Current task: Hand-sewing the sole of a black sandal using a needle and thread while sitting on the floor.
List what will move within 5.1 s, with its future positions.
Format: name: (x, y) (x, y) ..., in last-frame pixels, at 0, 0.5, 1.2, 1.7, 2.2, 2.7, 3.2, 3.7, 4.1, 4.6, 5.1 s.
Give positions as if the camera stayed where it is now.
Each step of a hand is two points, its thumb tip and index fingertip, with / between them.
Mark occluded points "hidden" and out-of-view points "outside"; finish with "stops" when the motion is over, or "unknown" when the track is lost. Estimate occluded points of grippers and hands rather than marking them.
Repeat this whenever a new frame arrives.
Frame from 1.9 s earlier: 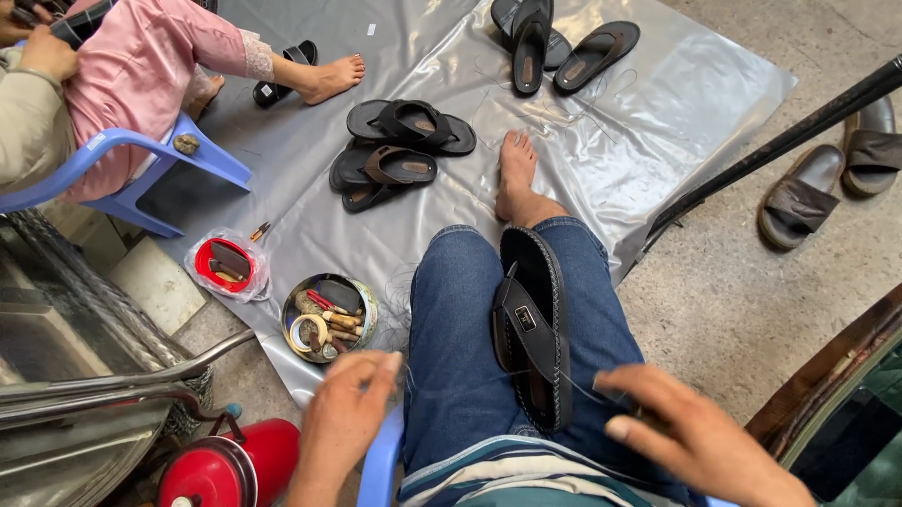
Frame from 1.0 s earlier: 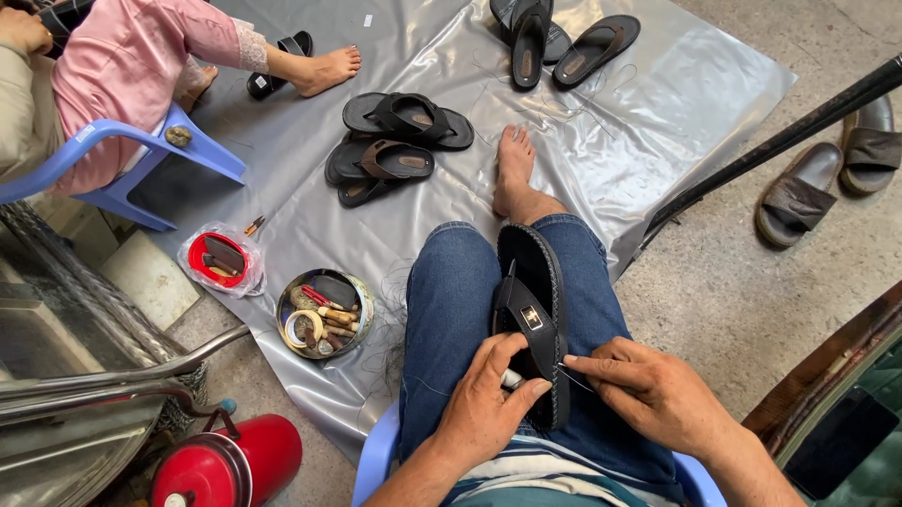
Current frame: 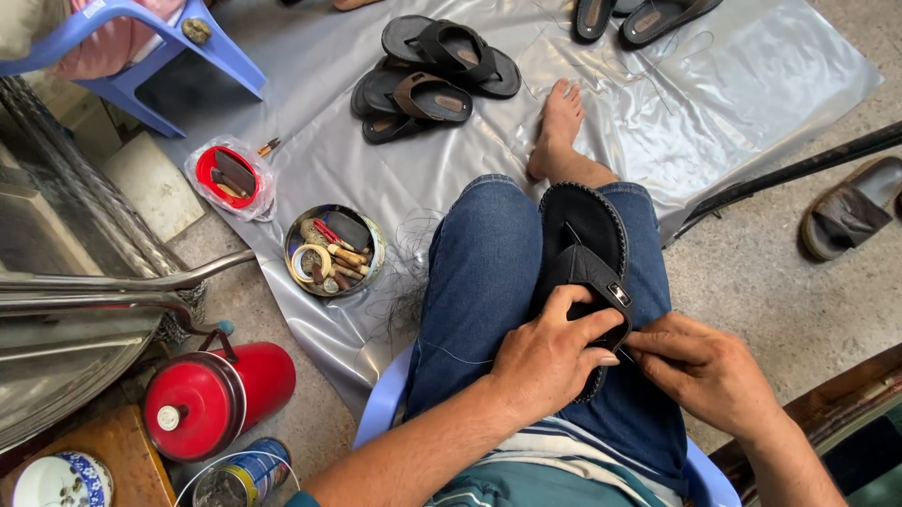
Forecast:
wooden-handled sewing awl: (629, 353) hidden hidden hidden (693, 357) (662, 354) (628, 368) outside (644, 369) (657, 361) (656, 363)
thin sewing thread: (458, 356) (458, 356) (557, 393) (575, 356) (648, 372) (645, 362) (624, 373) (638, 369) (615, 352) (591, 354) (605, 356)
left hand: (611, 361)/(616, 324) (608, 359)/(612, 317) (562, 370)/(569, 366) (578, 361)/(577, 348) (589, 369)/(602, 328) (624, 363)/(628, 345) (612, 381)/(615, 370) (587, 387)/(590, 378) (573, 372)/(576, 344) (562, 379)/(574, 389) (586, 376)/(568, 339)
right hand: (640, 357)/(624, 341) (623, 350)/(622, 339) (621, 364)/(603, 343) (615, 367)/(601, 345) (708, 374)/(665, 339) (688, 383)/(649, 346) (629, 369)/(629, 379) outside (631, 369)/(629, 349) (620, 355)/(615, 363) (617, 350)/(609, 362)

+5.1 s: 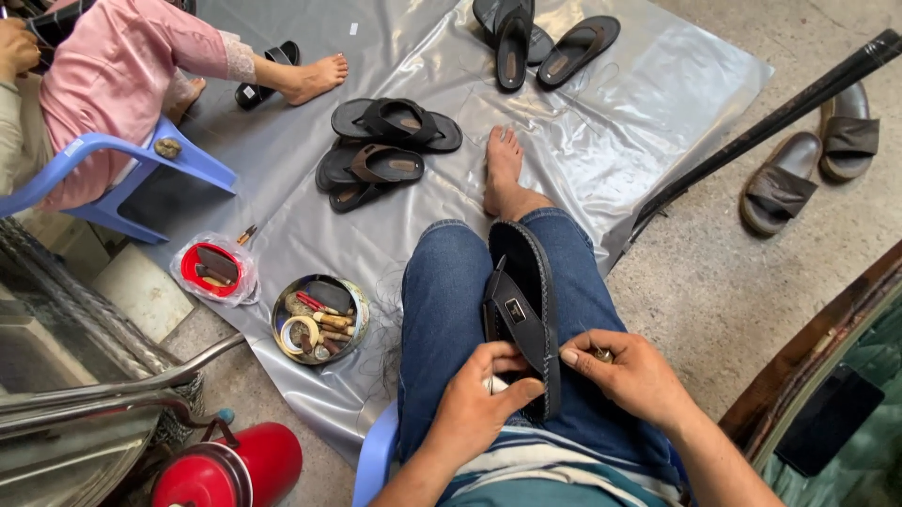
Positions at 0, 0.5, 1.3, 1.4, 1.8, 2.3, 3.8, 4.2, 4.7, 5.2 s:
black thong sandal with metal badge: (521, 318) (521, 320) (540, 333) (551, 329) (558, 330) (577, 314) (526, 334) stops
wooden-handled sewing awl: (600, 355) (596, 354) (620, 387) (621, 389) (625, 397) (645, 372) (600, 380) (601, 372) (601, 372) (573, 364)
thin sewing thread: (552, 358) (548, 353) hidden hidden hidden (594, 364) hidden (462, 384) hidden hidden
left hand: (535, 378)/(521, 349) (515, 371)/(542, 363) (551, 376)/(575, 341) (539, 365)/(564, 339) (565, 398)/(527, 306) (574, 366)/(571, 292) (490, 383)/(483, 338) (418, 366)/(402, 338) (548, 385)/(537, 364) (545, 395)/(531, 361)
right hand: (564, 351)/(562, 363) (560, 351)/(557, 357) (576, 384)/(585, 342) (582, 383)/(584, 353) (590, 396)/(593, 379) (616, 358)/(594, 346) (562, 377)/(559, 349) (564, 368)/(559, 343) (566, 365)/(564, 337) (596, 390)/(568, 356)

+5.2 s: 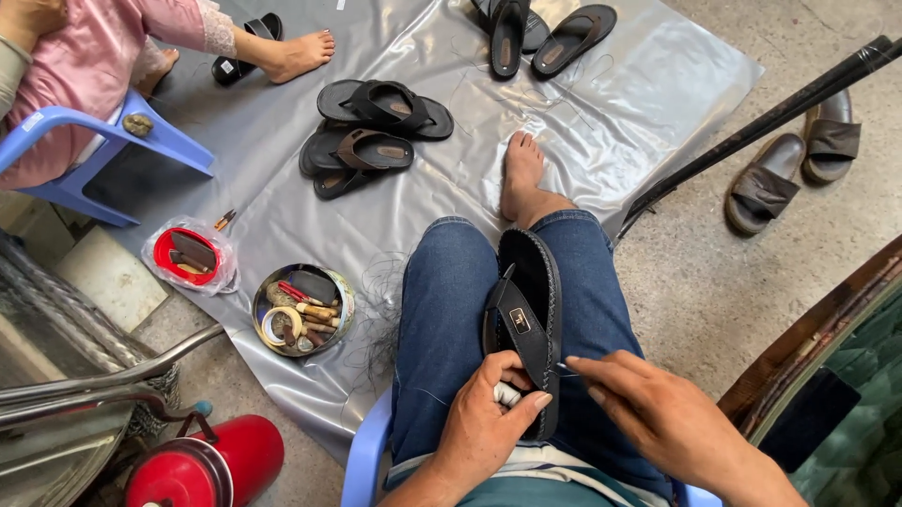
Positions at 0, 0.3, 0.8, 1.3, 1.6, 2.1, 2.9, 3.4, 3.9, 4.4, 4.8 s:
wooden-handled sewing awl: (572, 369) (564, 368) hidden hidden hidden hidden hidden hidden (593, 372) (607, 374) (605, 377)
thin sewing thread: hidden hidden hidden hidden hidden hidden hidden (591, 368) (577, 375) (566, 371) (560, 370)
left hand: (543, 399)/(530, 364) (545, 397)/(530, 361) (550, 396)/(540, 359) (555, 395)/(553, 356) (525, 387)/(526, 368) (519, 371)/(530, 364) (520, 372)/(507, 346) (525, 385)/(552, 354) (564, 385)/(566, 370) (560, 379)/(563, 363) (546, 367)/(552, 361)
right hand: (596, 396)/(567, 360) (586, 390)/(557, 365) (588, 389)/(559, 360) (576, 377)/(565, 360) (569, 376)/(560, 359) (572, 377)/(556, 361) (571, 377)/(555, 360) (637, 378)/(595, 343) (625, 400)/(585, 361) (572, 377)/(575, 382) (569, 376)/(559, 374)

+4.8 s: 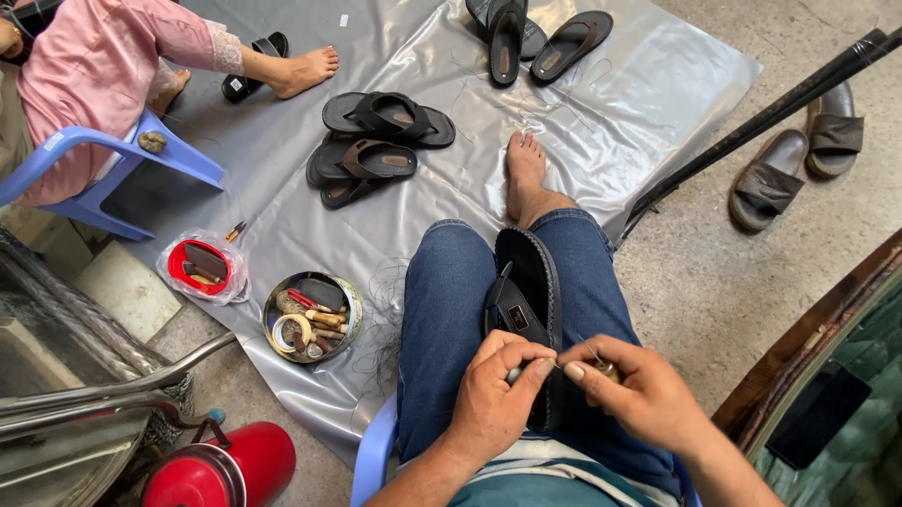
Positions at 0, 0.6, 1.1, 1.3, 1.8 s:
wooden-handled sewing awl: (605, 370) (600, 368) (600, 375) (577, 360) hidden
thin sewing thread: (560, 365) (564, 385) (564, 373) (564, 369) (596, 364)
left hand: (546, 362)/(551, 356) (547, 359)/(546, 352) (547, 376)/(551, 367) (552, 395)/(553, 387) (540, 402)/(546, 395)
right hand: (569, 371)/(559, 369) (566, 374)/(556, 328) (574, 385)/(614, 394) (572, 376)/(575, 366) (876, 266)/(857, 259)

